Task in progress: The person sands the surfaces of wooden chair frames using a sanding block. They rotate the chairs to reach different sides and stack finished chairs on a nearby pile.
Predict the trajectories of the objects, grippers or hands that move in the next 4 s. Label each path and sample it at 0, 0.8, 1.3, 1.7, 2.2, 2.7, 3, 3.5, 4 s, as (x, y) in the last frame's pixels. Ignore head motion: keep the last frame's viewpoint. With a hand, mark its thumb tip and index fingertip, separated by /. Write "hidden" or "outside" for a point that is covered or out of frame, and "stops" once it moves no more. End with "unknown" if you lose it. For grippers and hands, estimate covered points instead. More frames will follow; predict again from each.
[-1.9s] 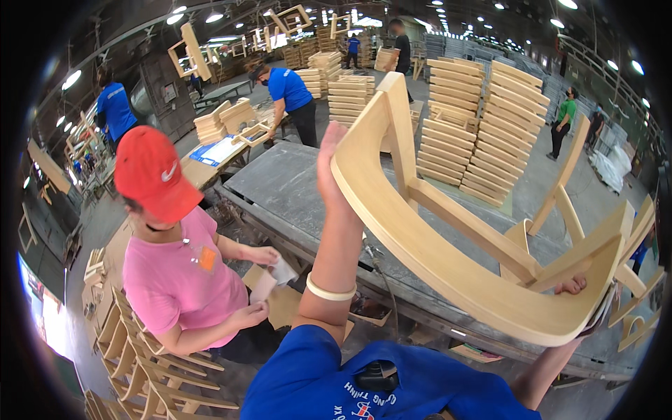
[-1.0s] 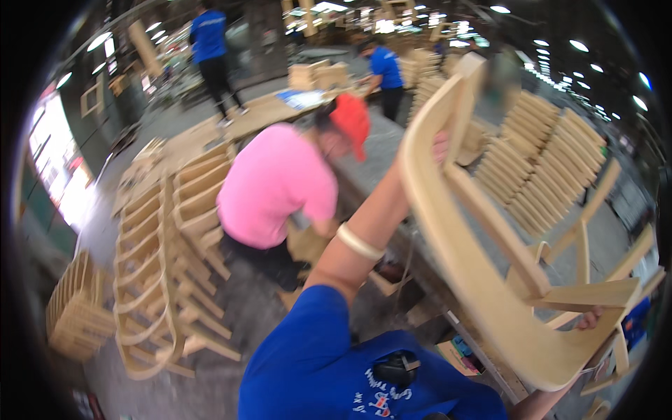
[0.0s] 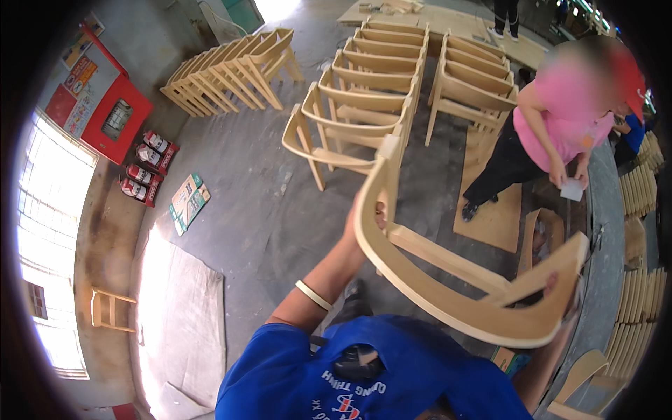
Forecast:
wooden chair frame with curved backrest: (462, 268) (312, 209) (307, 175) (306, 172) (308, 170) (310, 165) (310, 165) (310, 165) hidden
grey sandpaper sheet: (574, 299) (402, 242) (392, 232) (387, 225) (387, 219) (408, 254) (416, 318) (403, 396) (398, 405)
left hand: (362, 189)/(378, 200) (262, 201)/(264, 196) (270, 183)/(273, 180) (270, 183)/(273, 178) (274, 178)/(278, 174) (268, 162)/(263, 154) (342, 127)/(347, 134) unknown
right hand: (566, 282)/(559, 277) (407, 221)/(398, 223) (400, 214)/(391, 213) (394, 208)/(387, 207) (395, 203)/(388, 202) (425, 245)/(418, 241) (433, 312)/(428, 308) (411, 403)/(409, 396) (399, 417)/(401, 411)

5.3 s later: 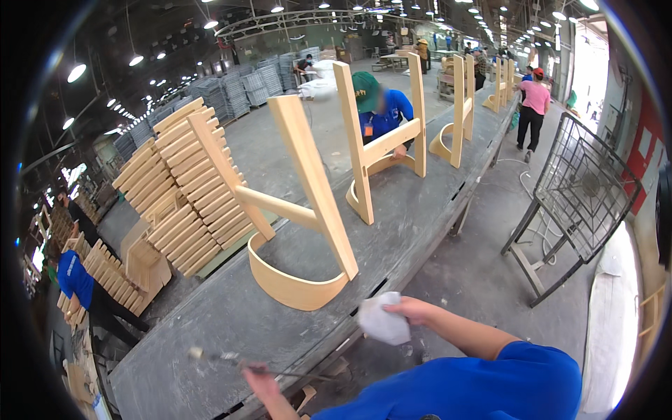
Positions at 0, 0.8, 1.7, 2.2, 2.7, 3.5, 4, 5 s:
wooden chair frame with curved backrest: (457, 115) (457, 115) (457, 115) (457, 115) (457, 115) (460, 98) (467, 84) (481, 92)
grey sandpaper sheet: (382, 318) (424, 261) (475, 255) (525, 230) (513, 211) (514, 186) (507, 189) (516, 196)
metal air blow gun with hose: (223, 358) (405, 235) (477, 224) (534, 203) (514, 192) (513, 171) (508, 177) (519, 187)
left hand: (244, 374)/(244, 366) (434, 257)/(425, 243) (488, 204)/(487, 181) (466, 200)/(462, 192) (476, 157)/(469, 152) (451, 115)/(443, 112) (459, 75)/(451, 76) (474, 113)/(466, 110)
right hand: (384, 309)/(376, 307) (427, 254)/(423, 244) (477, 253)/(478, 231) (532, 226)/(529, 225) (519, 207)/(518, 214) (517, 181)/(517, 186) (510, 184)/(511, 191) (519, 192)/(519, 198)

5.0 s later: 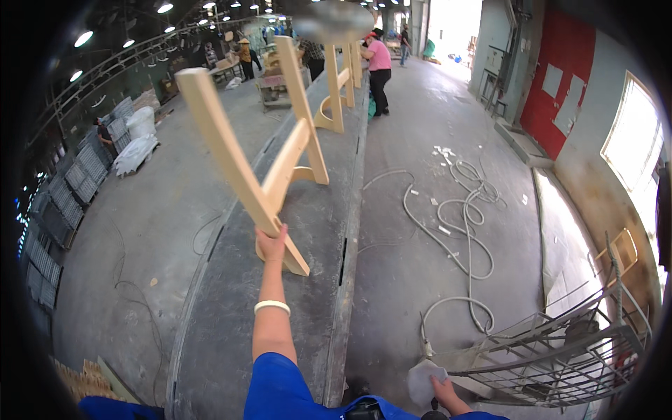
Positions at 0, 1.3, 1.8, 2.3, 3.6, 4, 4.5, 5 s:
wooden chair frame with curved backrest: (281, 173) (238, 397) stops
grey sandpaper sheet: (425, 382) outside hidden hidden hidden hidden hidden hidden
metal air blow gun with hose: (427, 351) outside hidden hidden hidden hidden hidden hidden
right hand: (430, 377)/(430, 376) outside unknown

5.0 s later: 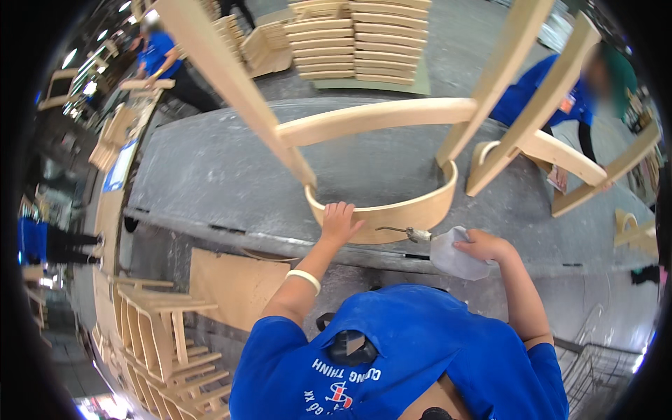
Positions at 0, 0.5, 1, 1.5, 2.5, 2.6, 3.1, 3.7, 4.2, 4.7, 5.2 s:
wooden chair frame with curved backrest: (378, 136) (380, 132) (376, 130) (376, 128) (361, 123) (360, 122) (358, 119) (388, 107) (404, 114) (473, 125) (485, 126)
grey sandpaper sheet: (458, 254) (483, 274) (403, 237) (448, 239) (500, 202) (537, 194) (459, 242) (517, 247) (522, 214) (569, 206) (544, 210)
metal air blow gun with hose: (418, 235) (458, 240) (361, 217) (416, 212) (533, 158) (584, 151) (451, 218) (530, 236) (538, 204) (555, 221) (555, 221)
left hand: (362, 224)/(357, 204) (418, 212)/(417, 200) (326, 208)/(319, 198) (304, 202)/(313, 198) (303, 130)/(311, 127) (293, 133)/(307, 129) (282, 129)/(297, 120) (325, 97)/(328, 92) (368, 88)/(360, 82) (482, 108)/(466, 81) (507, 111)/(493, 79)
right hand: (457, 244)/(464, 241) (489, 259)/(496, 260) (399, 225)/(406, 221) (446, 228)/(446, 224) (513, 198)/(511, 186) (545, 195)/(543, 181) (463, 254)/(465, 243) (517, 252)/(524, 243) (526, 212)/(528, 211) (578, 208)/(571, 203) (555, 205)/(546, 204)

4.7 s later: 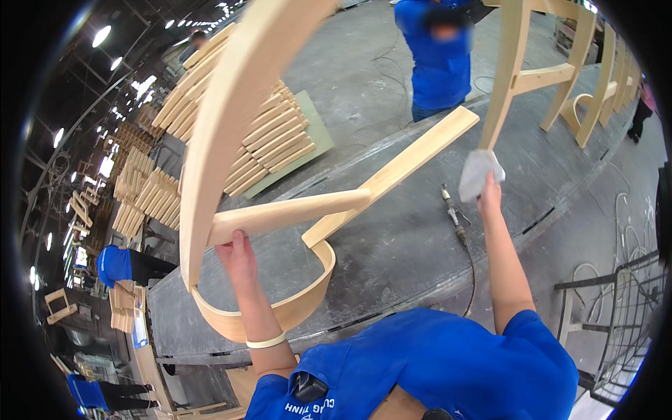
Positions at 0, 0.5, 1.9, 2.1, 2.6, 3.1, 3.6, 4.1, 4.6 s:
wooden chair frame with curved backrest: (284, 215) (297, 206) (296, 266) (312, 246) (309, 238) (312, 238) (305, 244) (306, 247) (300, 247)
grey sandpaper sheet: (480, 174) (453, 201) (476, 139) (466, 135) (459, 127) (459, 129) (460, 129) (462, 135) (456, 129)
left hand: (237, 231)/(221, 217) (268, 203)/(244, 187) (358, 214)/(355, 183) (306, 238)/(300, 209) (205, 289)/(177, 272) (181, 287)/(168, 288) (197, 298)/(171, 284) (188, 308)/(174, 292) (185, 304)/(173, 290)
right hand: (490, 170)/(483, 167) (460, 189)/(455, 191) (463, 153)/(446, 123) (448, 154)/(435, 124) (441, 144)/(426, 114) (442, 150)/(427, 117) (445, 148)/(427, 117) (447, 156)/(430, 122) (441, 148)/(421, 116)

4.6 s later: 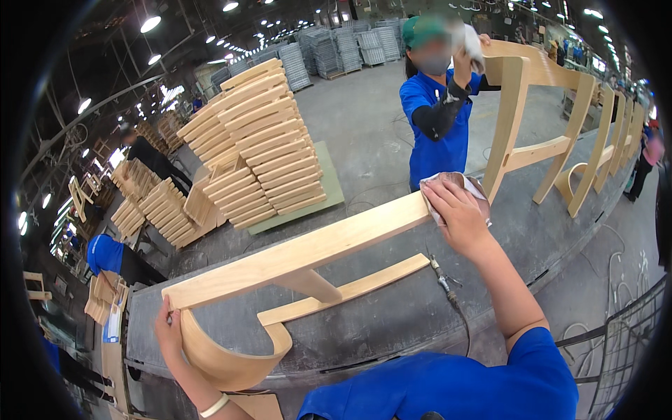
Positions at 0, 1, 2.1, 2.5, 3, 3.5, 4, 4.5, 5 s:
wooden chair frame with curved backrest: (304, 283) (295, 285) (248, 321) (231, 320) (222, 319) (227, 318) stops
grey sandpaper sheet: (455, 198) (332, 221) (196, 303) (196, 291) (182, 294) (181, 290) (173, 292) (176, 291) (169, 296)
left hand: (176, 313)/(167, 296) (185, 310)/(171, 294) (199, 304)/(185, 286) (197, 298)/(182, 279) (192, 300)/(182, 281) (192, 296)/(179, 277) (190, 298)/(177, 278) stops
right hand: (440, 214)/(427, 185) (317, 230)/(320, 214) (199, 307)/(195, 303) (200, 293)/(192, 292) (183, 296)/(176, 292) (181, 293)/(178, 289) (177, 296)/(174, 292) (175, 294)/(173, 289) (173, 298)/(172, 295)

